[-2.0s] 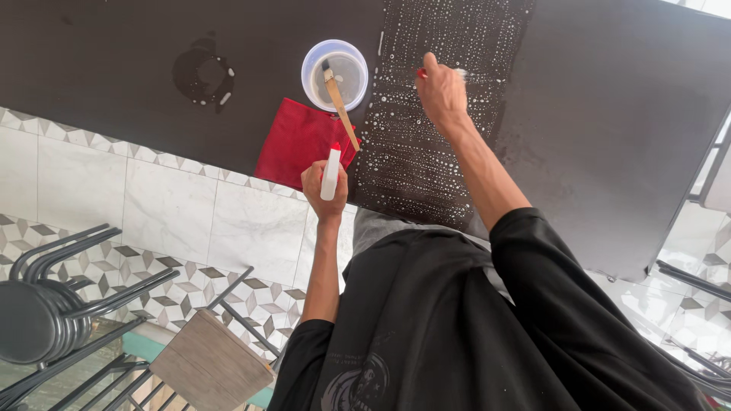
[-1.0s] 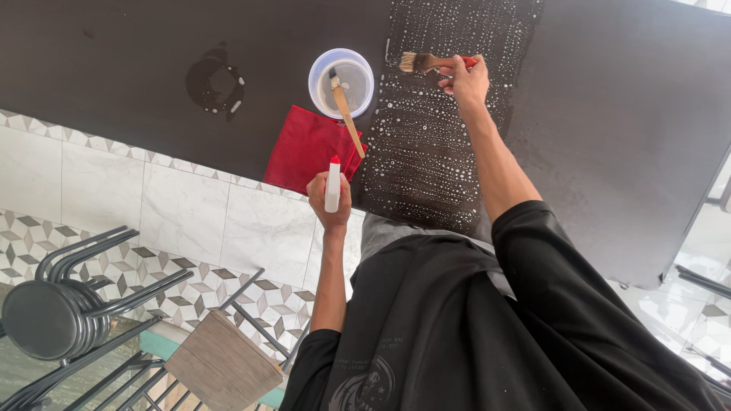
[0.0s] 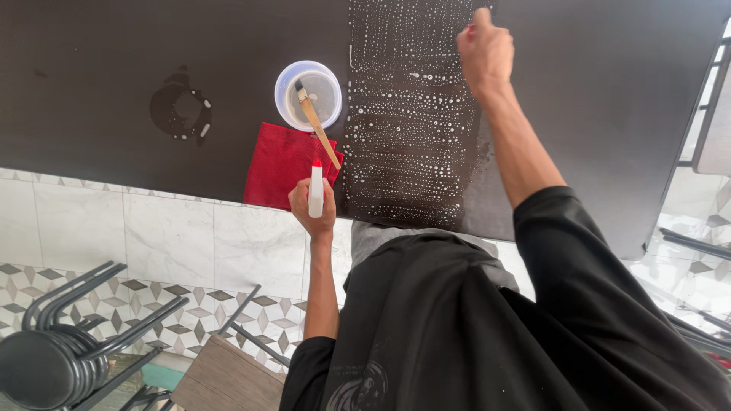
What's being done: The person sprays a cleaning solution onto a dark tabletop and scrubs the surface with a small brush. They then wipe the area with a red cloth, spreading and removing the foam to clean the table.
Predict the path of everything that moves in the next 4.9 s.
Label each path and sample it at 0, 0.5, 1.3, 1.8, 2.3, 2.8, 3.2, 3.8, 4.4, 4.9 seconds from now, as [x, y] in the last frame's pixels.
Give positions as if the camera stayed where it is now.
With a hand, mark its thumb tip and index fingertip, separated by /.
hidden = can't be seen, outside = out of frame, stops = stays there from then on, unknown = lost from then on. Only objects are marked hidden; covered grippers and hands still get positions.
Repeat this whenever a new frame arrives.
clear spray bottle with white and red trigger: [316, 193] [314, 192] [288, 186] outside [303, 3] [296, 8] [296, 5] [300, 6] [292, 2] outside
paintbrush with red-tipped handle: [471, 31] [366, 33] [441, 36] [491, 33] [493, 18] [379, 6] outside [505, 4] outside [489, 26]
left hand: [326, 180]/[320, 185] [323, 178]/[318, 181] [296, 171]/[297, 170] outside outside [316, 1]/outside outside outside outside outside
right hand: [470, 29]/[477, 30] [363, 34]/[373, 31] [466, 28]/[467, 35] [511, 25]/[516, 37] [490, 15]/[496, 26] [363, 12]/[373, 13] outside outside/[530, 2] outside [491, 53]/[490, 35]

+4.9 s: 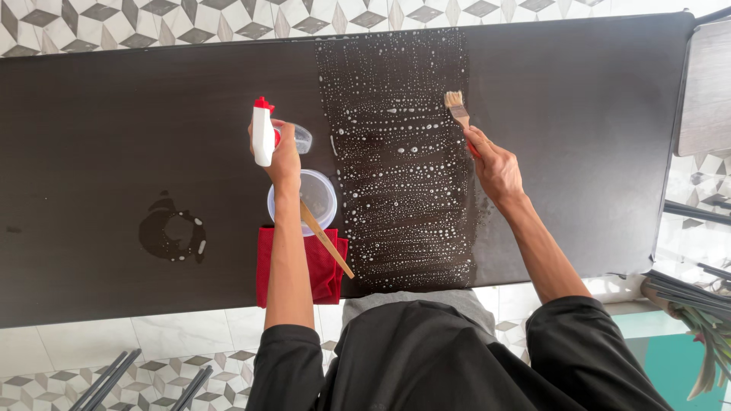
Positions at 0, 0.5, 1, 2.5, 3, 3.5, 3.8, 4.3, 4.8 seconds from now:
paintbrush with red-tipped handle: [464, 122] [448, 59] [347, 72] [323, 73] [444, 82] [355, 71] [330, 82] [355, 136] [353, 36]
left hand: [288, 125]/[272, 111] [287, 129]/[270, 112] [286, 128]/[276, 119] [282, 132]/[270, 120] [283, 132]/[269, 118] [278, 128]/[271, 124] stops
right hand: [471, 145]/[467, 130] [451, 76]/[455, 62] [359, 80]/[357, 84] [317, 87]/[325, 76] [462, 82]/[457, 83] [360, 87]/[358, 70] [339, 106]/[335, 89] [362, 124]/[360, 127] [362, 36]/[362, 28]

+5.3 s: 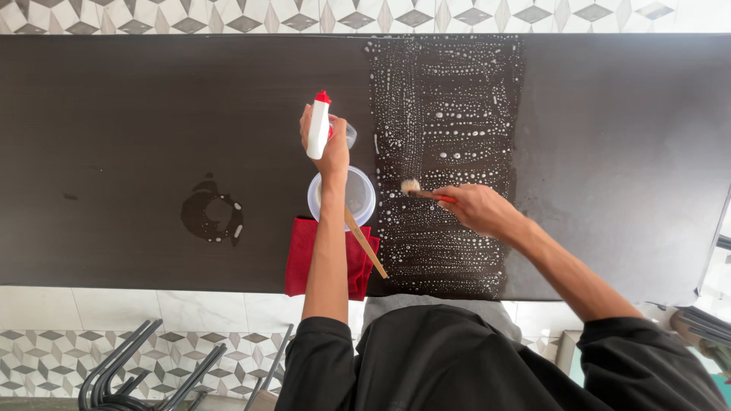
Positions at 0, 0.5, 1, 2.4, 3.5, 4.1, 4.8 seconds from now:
clear spray bottle with white and red trigger: [324, 129] [326, 126] [345, 135] [448, 375] [363, 394] [327, 400] [318, 378]
paintbrush with red-tipped handle: [429, 194] [468, 31] [468, 179] [515, 102] [501, 380] [394, 243] [398, 247]
red cloth: [354, 261] [354, 261] [354, 261] [354, 261] [354, 261] [354, 261] [358, 339]
left hand: [337, 120]/[329, 113] [341, 118]/[331, 103] [357, 122]/[348, 123] [457, 371]/[436, 361] [374, 389]/[360, 378] [335, 397]/[315, 384] [321, 375]/[304, 366]
right hand: [443, 198]/[434, 189] [479, 29]/[475, 30] [479, 202]/[468, 172] [529, 118]/[524, 106] [508, 389]/[507, 373] [415, 236]/[396, 234] [380, 338]/[388, 317]

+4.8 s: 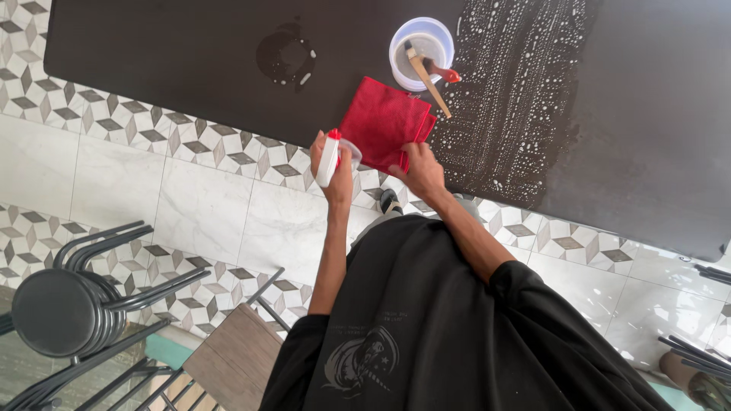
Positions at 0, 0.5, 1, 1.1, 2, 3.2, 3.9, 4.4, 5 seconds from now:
clear spray bottle with white and red trigger: [336, 158] [315, 139] [360, 122] [368, 123] [360, 106] stops
red cloth: [386, 126] [381, 126] [492, 192] [511, 196] [576, 190] [548, 169] [539, 189] [524, 180] [544, 185]
left hand: [342, 147]/[328, 135] [321, 130]/[312, 126] [375, 119]/[369, 117] [385, 119]/[378, 117] [510, 188]/[499, 156] [571, 161]/[555, 144] [550, 166]/[539, 159] [519, 162]/[510, 150] [412, 141]/[415, 136]
right hand: [395, 168]/[408, 150] [394, 158]/[396, 152] [525, 186]/[521, 186] [550, 200]/[542, 200] [636, 181]/[615, 166] [599, 163]/[561, 160] [583, 188]/[556, 178] [565, 182]/[530, 172] [538, 180]/[563, 173]

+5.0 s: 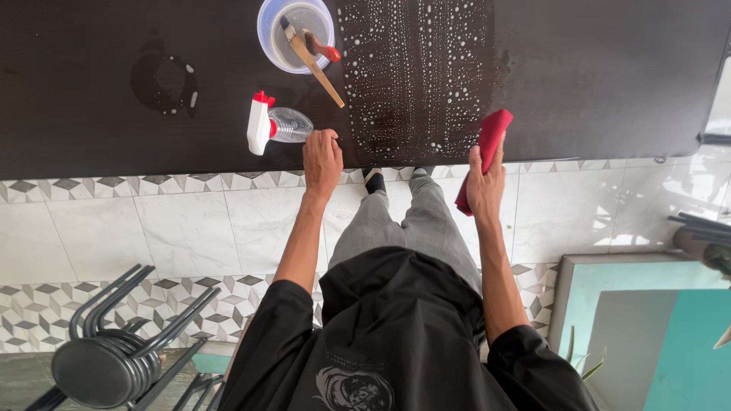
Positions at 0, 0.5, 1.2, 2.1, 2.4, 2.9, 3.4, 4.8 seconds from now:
red cloth: [488, 148] [468, 152] [460, 88] [367, 140] [392, 171] [440, 159] [382, 124] [373, 167]
right hand: [474, 150]/[501, 131] [447, 158]/[478, 144] [434, 92]/[465, 73] [359, 162]/[359, 131] [380, 186]/[391, 160] [429, 158]/[451, 147] [368, 136]/[385, 107] [364, 176]/[373, 152]

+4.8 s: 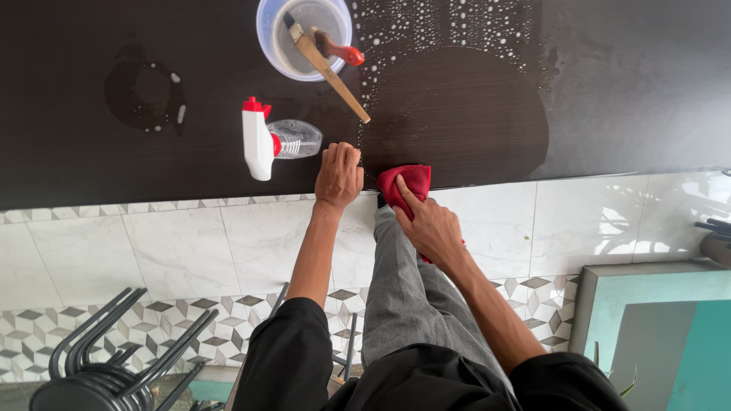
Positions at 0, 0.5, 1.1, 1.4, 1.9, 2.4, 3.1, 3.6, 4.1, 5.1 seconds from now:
red cloth: [407, 191] [414, 102] [385, 149] [388, 162] [370, 127] [382, 153] [376, 50] [433, 123] [387, 66] [417, 113]
right hand: [397, 202]/[405, 172] [398, 123]/[411, 84] [375, 175]/[372, 141] [371, 183]/[376, 152] [358, 149]/[361, 120] [367, 169]/[370, 140] [359, 68]/[364, 33] [413, 136]/[429, 104] [378, 99]/[376, 58] [426, 140]/[436, 124]

